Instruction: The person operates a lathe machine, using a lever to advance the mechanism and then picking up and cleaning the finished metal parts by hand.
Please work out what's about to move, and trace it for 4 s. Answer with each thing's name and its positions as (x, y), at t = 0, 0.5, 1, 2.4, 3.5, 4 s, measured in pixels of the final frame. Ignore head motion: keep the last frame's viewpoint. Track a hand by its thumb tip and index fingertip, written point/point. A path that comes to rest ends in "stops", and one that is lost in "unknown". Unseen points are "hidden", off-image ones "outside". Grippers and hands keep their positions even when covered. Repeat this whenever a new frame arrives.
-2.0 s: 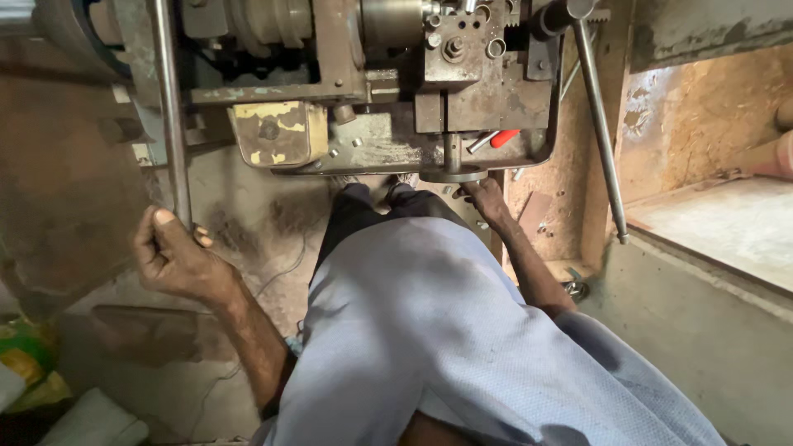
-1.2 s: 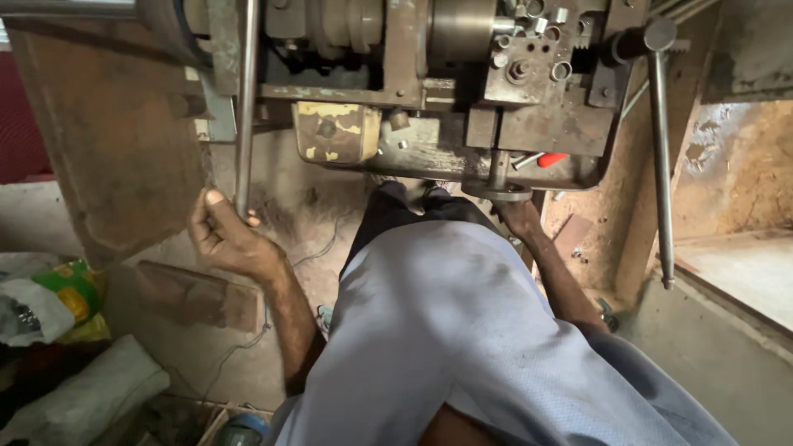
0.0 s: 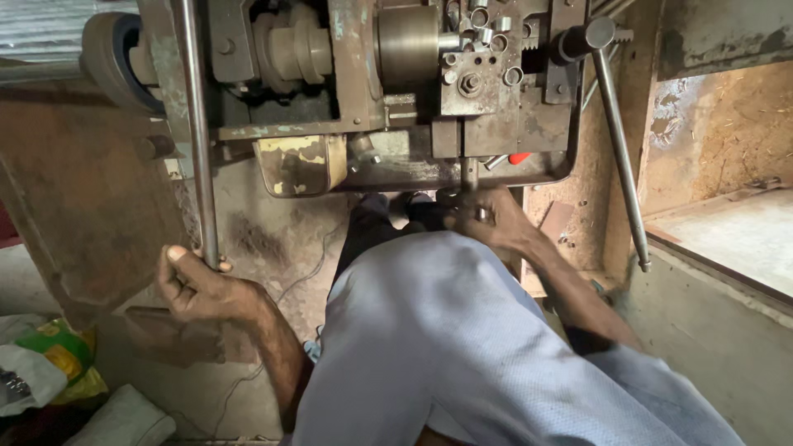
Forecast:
long steel lever: (201, 134) (197, 136) (192, 144) (158, 121) (168, 142) (214, 134)
left hand: (172, 250)/(175, 242) (170, 253)/(182, 247) (156, 259)/(172, 252) (20, 264)/(13, 257) (56, 278)/(73, 238) (57, 282)/(62, 262)
right hand: (453, 224)/(453, 216) (470, 222)/(495, 228) (438, 198)/(440, 184) (437, 203)/(429, 182) (441, 197)/(440, 182) (432, 192)/(439, 166)

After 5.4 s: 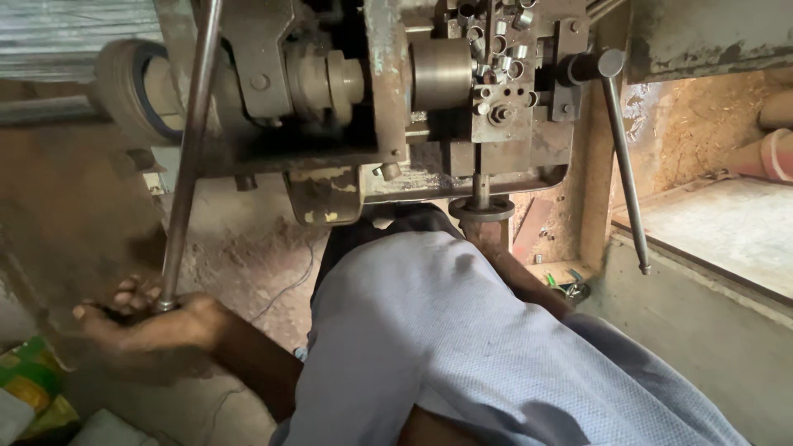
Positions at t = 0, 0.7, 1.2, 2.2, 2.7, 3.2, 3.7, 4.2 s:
long steel lever: (190, 151) (177, 141) (251, 147) (247, 156) (234, 134) (213, 178) (208, 134) (226, 128)
left hand: (87, 327)/(93, 303) (80, 283)/(90, 272) (253, 288)/(277, 278) (254, 291)/(271, 286) (251, 292)/(279, 281) (240, 269)/(224, 253) (248, 264)/(236, 250) (255, 267)/(244, 258)
right hand: (454, 218)/(454, 209) (455, 209)/(454, 203) (456, 232)/(445, 242) (449, 223)/(445, 208) (452, 219)/(452, 204) (541, 152)/(542, 151) (489, 139)/(492, 148) (530, 146)/(515, 154)

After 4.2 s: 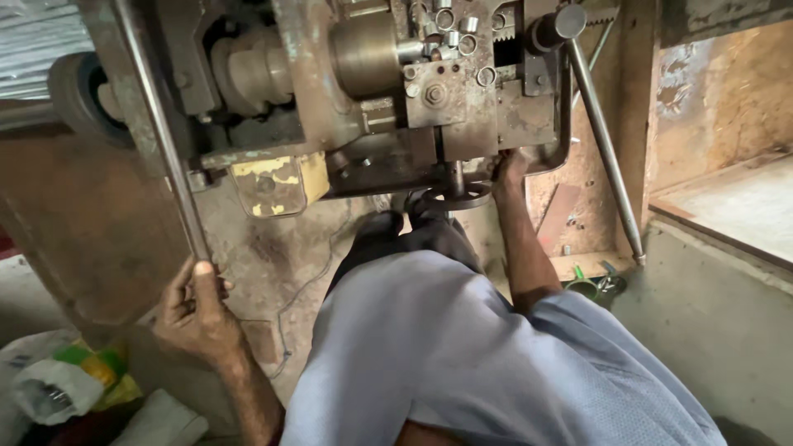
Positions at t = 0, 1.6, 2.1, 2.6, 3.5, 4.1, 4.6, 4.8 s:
long steel lever: (164, 136) (168, 203) (164, 202) (164, 198) (158, 160) (143, 170) (133, 158) (130, 162)
short metal tube: hidden (488, 51) (493, 192) (499, 385) (518, 165) hidden hidden hidden
left hand: (201, 268)/(193, 259) (207, 273)/(182, 237) (206, 275)/(181, 240) (212, 276)/(181, 240) (136, 311)/(99, 307) (119, 333)/(39, 350) (101, 307)/(24, 333) (65, 298)/(27, 321)
right hand: (521, 132)/(504, 142) (467, 98)/(474, 99) (398, 127)/(406, 119) (457, 261)/(452, 252) (499, 165)/(496, 169) (426, 215)/(431, 208) (431, 207)/(438, 194) (431, 209)/(439, 196)

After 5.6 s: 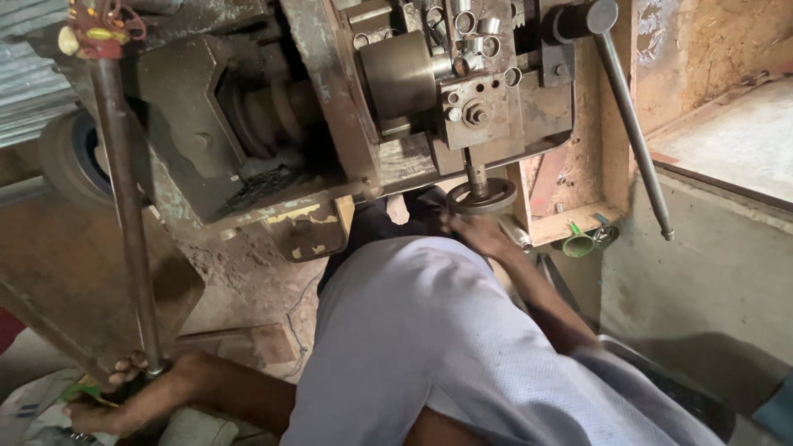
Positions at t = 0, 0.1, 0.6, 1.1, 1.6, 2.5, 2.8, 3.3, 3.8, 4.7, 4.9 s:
long steel lever: (129, 208) (126, 209) (126, 211) (127, 213) (127, 209) (124, 207) (125, 207) (129, 211) (146, 209) (138, 213) (136, 213)
left hand: (72, 421)/(97, 384) (68, 421)/(94, 388) (72, 425)/(78, 387) (111, 426)/(59, 404) (88, 415)/(74, 395) (72, 419)/(91, 386) (84, 418)/(72, 387) (102, 417)/(75, 413) (134, 409)/(118, 392) (99, 414)/(77, 390) (118, 381)/(75, 409)
right hand: (457, 218)/(455, 221) (481, 222)/(477, 228) (456, 216)/(453, 214) (516, 199)/(485, 205) (533, 193)/(497, 207) (541, 181)/(514, 212) (485, 200)/(477, 218) (466, 216)/(460, 217) (468, 198)/(471, 191) (512, 200)/(496, 203) (530, 191)/(501, 206)

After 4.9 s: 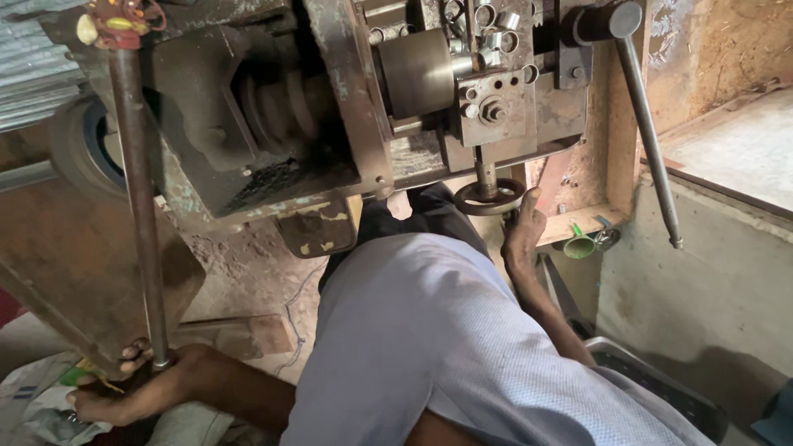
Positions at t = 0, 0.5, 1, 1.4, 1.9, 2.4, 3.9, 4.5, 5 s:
left hand: (122, 369)/(80, 395) (82, 409)/(89, 372) (133, 365)/(79, 401) (140, 364)/(93, 393) (133, 358)/(70, 398) (116, 386)/(87, 383) (148, 354)/(89, 401) (125, 358)/(85, 377) (123, 358)/(79, 384)
right hand: (538, 190)/(508, 205) (549, 186)/(517, 215) (468, 195)/(466, 197) (474, 202)/(471, 195) (487, 215)/(481, 220) (519, 193)/(499, 202) (474, 207)/(469, 201) (511, 200)/(504, 190) (536, 190)/(509, 196)

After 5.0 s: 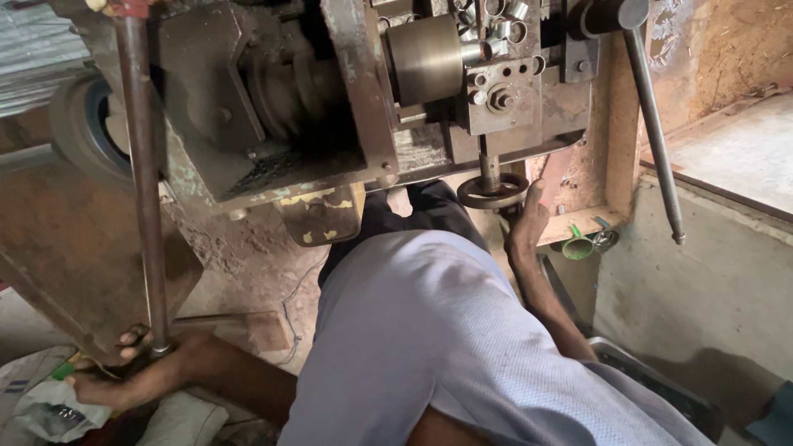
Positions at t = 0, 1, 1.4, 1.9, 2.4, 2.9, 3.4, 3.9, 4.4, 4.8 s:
left hand: (118, 344)/(72, 369) (116, 359)/(77, 371) (130, 340)/(82, 377) (138, 339)/(79, 387) (120, 349)/(79, 384) (123, 347)/(74, 383) (139, 342)/(82, 381) (134, 343)/(78, 384) (109, 344)/(72, 367) (88, 378)/(89, 357)
right hand: (536, 184)/(508, 190) (462, 193)/(463, 200) (469, 205)/(472, 214) (487, 212)/(485, 207) (521, 187)/(499, 195) (553, 181)/(517, 206) (475, 198)/(474, 194) (485, 209)/(479, 209) (492, 208)/(483, 213) (499, 198)/(484, 208)

